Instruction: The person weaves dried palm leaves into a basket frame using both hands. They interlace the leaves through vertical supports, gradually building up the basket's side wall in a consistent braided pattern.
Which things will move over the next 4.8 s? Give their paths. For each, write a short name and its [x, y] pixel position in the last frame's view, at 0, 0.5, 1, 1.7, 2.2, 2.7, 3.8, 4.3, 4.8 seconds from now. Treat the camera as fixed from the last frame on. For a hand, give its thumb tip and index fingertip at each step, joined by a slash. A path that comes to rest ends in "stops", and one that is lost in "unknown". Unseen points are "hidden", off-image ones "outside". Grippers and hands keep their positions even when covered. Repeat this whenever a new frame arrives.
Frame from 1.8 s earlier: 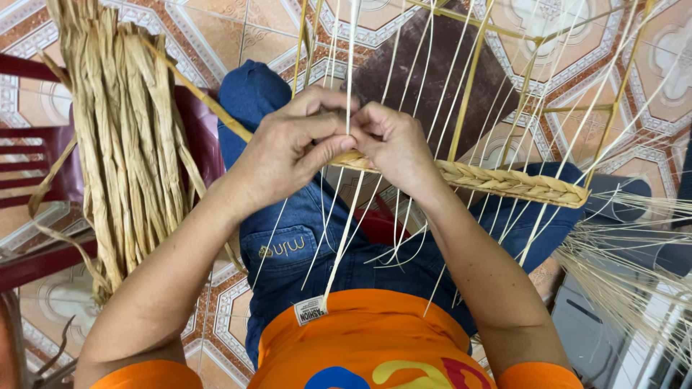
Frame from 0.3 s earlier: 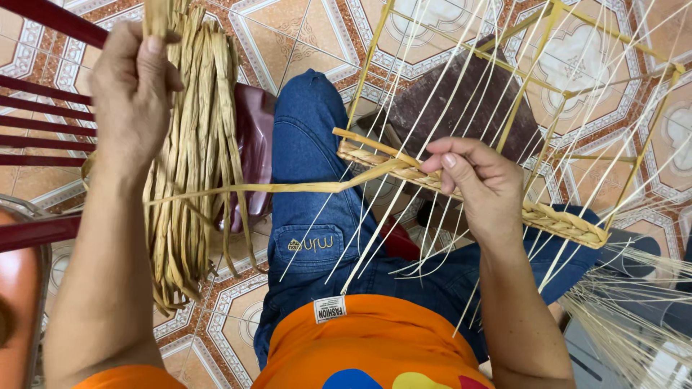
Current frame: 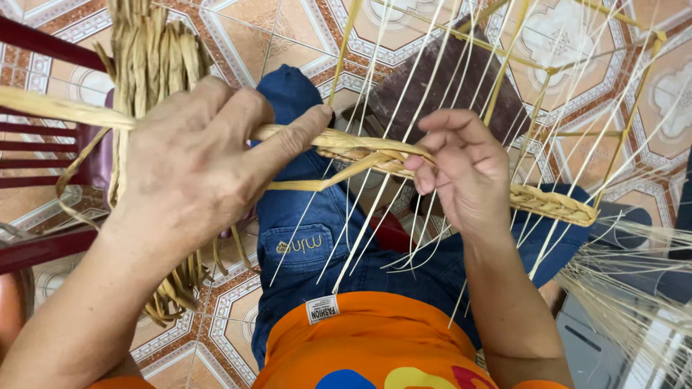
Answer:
wire basket frame with white reeds and braided edge: [492, 113] [491, 125] [488, 127] [488, 127] [489, 126] [486, 125] [485, 123] [482, 125] [489, 126]
short golden dried leaf strip: [292, 186] [292, 186] [292, 186] [292, 186] [218, 169] [338, 73] [206, 141] [211, 131] [287, 144]
long pale dried leaf strip: [119, 121] [242, 132] [229, 133] [226, 140] [222, 128] [205, 145] [209, 137] [250, 59] [306, 36]
left hand: [275, 133]/[310, 104] [382, 169]/[385, 149] [371, 148]/[368, 147] [371, 156]/[365, 151] [331, 167]/[345, 144] [359, 139]/[348, 141] [312, 151]/[318, 144] [339, 117]/[327, 119] [288, 33]/[309, 75]
right hand: [442, 148]/[432, 126] [403, 156]/[402, 147] [397, 146]/[394, 144] [396, 137]/[392, 137] [415, 110]/[404, 121] [368, 141]/[370, 135] [384, 112]/[381, 111] [347, 134]/[349, 134] [361, 126]/[359, 126]

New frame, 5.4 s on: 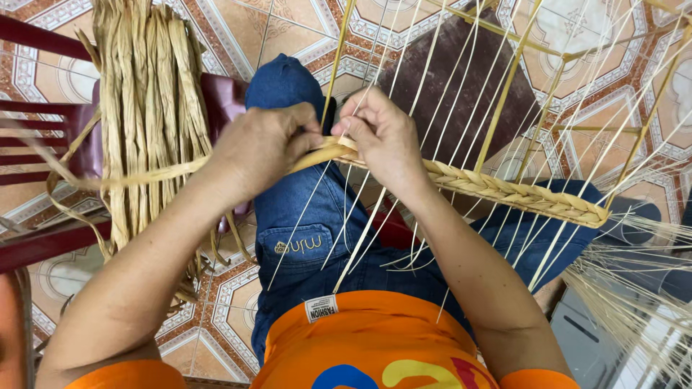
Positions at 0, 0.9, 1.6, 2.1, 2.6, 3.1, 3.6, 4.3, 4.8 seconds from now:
short golden dried leaf strip: [306, 160] [175, 143] [343, 73] [394, 16] [222, 102] [230, 63] [266, 45] [249, 66] [267, 74]
long pale dried leaf strip: [162, 173] [144, 158] [175, 195] [262, 200] [262, 200] [199, 158] [201, 139] [190, 66] [178, 89]
left hand: [321, 145]/[305, 140] [292, 130]/[283, 133] [324, 138]/[315, 135] [314, 90]/[323, 81] [154, 81]/[149, 67] [316, 183]/[286, 140] [305, 136]/[307, 139] [306, 117]/[317, 118] [297, 118]/[296, 114]
right hand: [343, 119]/[343, 115] [323, 132]/[328, 132] [346, 116]/[358, 90] [328, 118]/[319, 117] [295, 116]/[293, 103] [302, 112]/[304, 98] [306, 99]/[301, 88] [343, 97]/[344, 76] [342, 101]/[333, 88]

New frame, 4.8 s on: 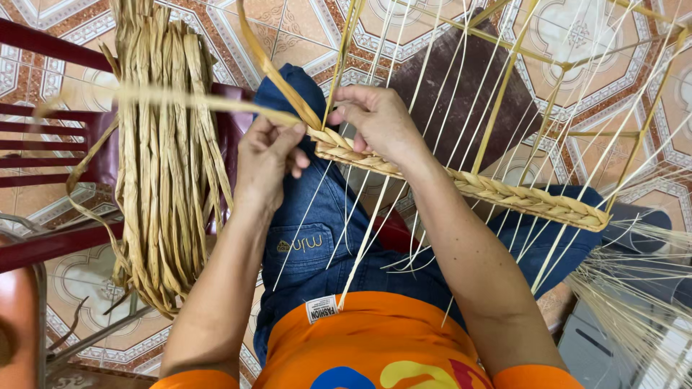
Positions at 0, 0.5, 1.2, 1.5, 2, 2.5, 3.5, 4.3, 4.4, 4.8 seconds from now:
wire basket frame with white reeds and braided edge: [492, 121] [489, 123] [491, 123] [492, 120] [479, 119] [478, 124] [474, 114] stops
short golden dried leaf strip: [270, 70] [270, 70] [280, 74] [275, 75] [270, 116] [266, 124] [266, 105] stops
long pale dried leaf strip: [195, 99] [199, 144] [210, 86] [234, 50] [371, 72] [467, 239] [438, 164] stops
thin white reed: hidden hidden hidden hidden hidden hidden [585, 208] [621, 293] [651, 276] [486, 225]
left hand: [302, 124]/[301, 120] [298, 137]/[299, 134] [323, 122]/[328, 123] [314, 123]/[326, 125] [282, 130]/[287, 131] [273, 135]/[269, 142] [203, 129]/[196, 126] [504, 303]/[541, 265] [525, 284]/[560, 273] [294, 203]/[320, 172]
right hand: [345, 109]/[336, 97] [338, 110]/[325, 107] [338, 110]/[328, 104] [351, 109]/[340, 92] [394, 140]/[385, 132] [539, 257]/[528, 248] [557, 209]/[560, 212] outside/[570, 372] [541, 380]/[541, 351] [517, 207]/[499, 200]

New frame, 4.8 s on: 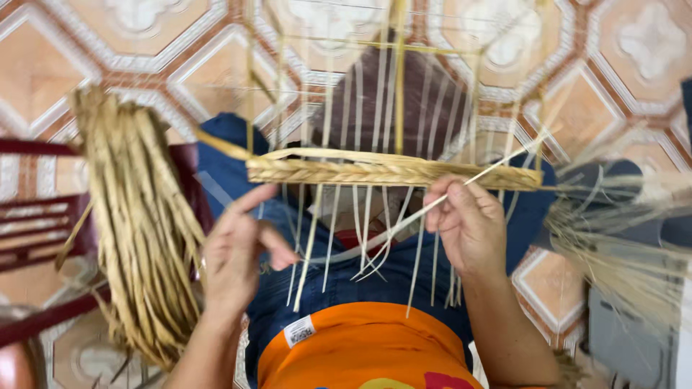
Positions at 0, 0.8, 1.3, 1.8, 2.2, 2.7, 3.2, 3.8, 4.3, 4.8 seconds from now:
wire basket frame with white reeds and braided edge: [399, 113] [399, 113] [399, 113] [399, 113] [399, 113] [416, 115] [428, 115] [431, 116] [429, 122] [429, 125]
short golden dried leaf strip: [222, 146] [222, 146] [222, 146] [222, 146] [222, 146] [222, 146] [222, 146] [129, 179] [341, 98] [274, 93]
long pale dried leaf strip: [395, 160] [395, 160] [395, 160] [395, 160] [395, 160] hidden hidden hidden [401, 178] [381, 220]
thin white reed: [432, 205] [318, 276] [277, 240] [245, 217] [247, 156] [218, 174] [262, 176] [266, 166] [244, 221] [249, 211]
left hand: [247, 218]/[270, 189] [299, 197]/[329, 199] [155, 185]/[192, 190] [113, 197]/[151, 200] [165, 194]/[187, 170] [220, 204]/[210, 180] [260, 183]/[264, 181] [260, 178]/[254, 164] [280, 167]/[277, 158] [271, 161]/[269, 156]
right hand: [455, 183]/[437, 181] [330, 248]/[320, 250] [321, 243]/[325, 243] [302, 211]/[301, 212] [308, 79]/[300, 91] [243, 162]/[228, 157] [256, 154]/[252, 147] [261, 147]/[257, 144] [313, 189]/[311, 174] [296, 131]/[292, 131]

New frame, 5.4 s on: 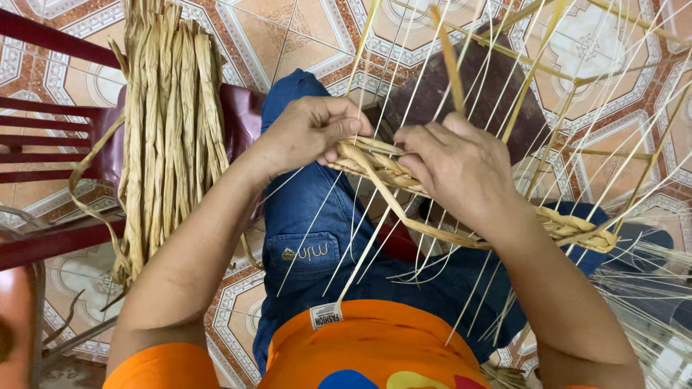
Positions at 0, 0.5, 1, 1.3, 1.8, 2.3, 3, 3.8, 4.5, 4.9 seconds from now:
short golden dried leaf strip: [454, 86] [478, 154] [514, 156] [494, 160] [457, 167] [413, 175] [457, 80] [544, 142] stops
long pale dried leaf strip: [454, 238] [390, 202] [496, 93] [493, 92] [447, 179] [449, 177] [449, 177] [446, 180] [519, 154] [557, 147]
thin white reed: [292, 178] [291, 179] [296, 179] [298, 179] [299, 176] hidden hidden [357, 163] stops
left hand: [362, 126]/[370, 132] [355, 129]/[356, 125] [368, 140]/[366, 134] [366, 129]/[369, 129] [379, 135]/[380, 141] [385, 137]/[385, 133] [388, 134]/[387, 131] [408, 137]/[405, 118] [407, 155]/[405, 149] [405, 153]/[406, 151]
right hand: [401, 164]/[405, 142] [384, 207]/[393, 190] [397, 129]/[388, 113] [451, 118]/[441, 119] [452, 188]/[457, 193] [428, 195]/[429, 182] [440, 135]/[426, 136] [444, 201]/[455, 185] [434, 148]/[426, 118] [479, 148]/[456, 147]

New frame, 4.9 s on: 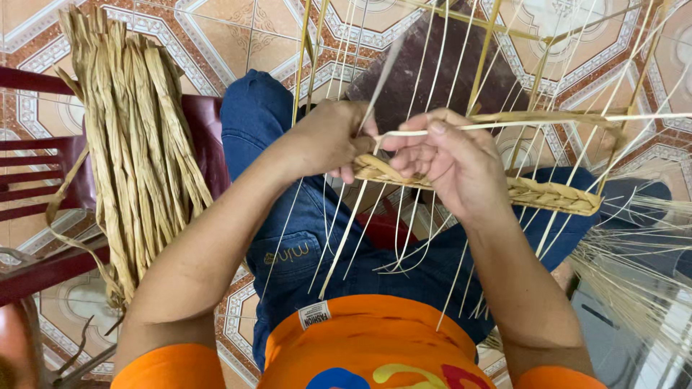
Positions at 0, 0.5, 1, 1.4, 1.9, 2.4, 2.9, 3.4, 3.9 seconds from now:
short golden dried leaf strip: [378, 165] [378, 165] [395, 193] [443, 87] [506, 135] [440, 163] [453, 171] [472, 183] [472, 183]
long pale dried leaf strip: [514, 117] [428, 168] [523, 214] [523, 214] [523, 214] [523, 214] [445, 151] [510, 65] [451, 160]
left hand: [368, 144]/[370, 141] [373, 129]/[381, 131] [383, 141]/[387, 138] [385, 143]/[378, 138] [382, 145]/[380, 145] [378, 114]/[373, 108] [406, 154]/[402, 144] [397, 136]/[394, 135] [414, 146]/[419, 146]
right hand: [436, 129]/[413, 131] [430, 179]/[442, 178] [405, 222]/[405, 201] [415, 149]/[405, 136] [417, 130]/[409, 125] [441, 165]/[455, 161] [461, 149]/[463, 139] [463, 108]/[455, 111] [466, 164]/[470, 158]

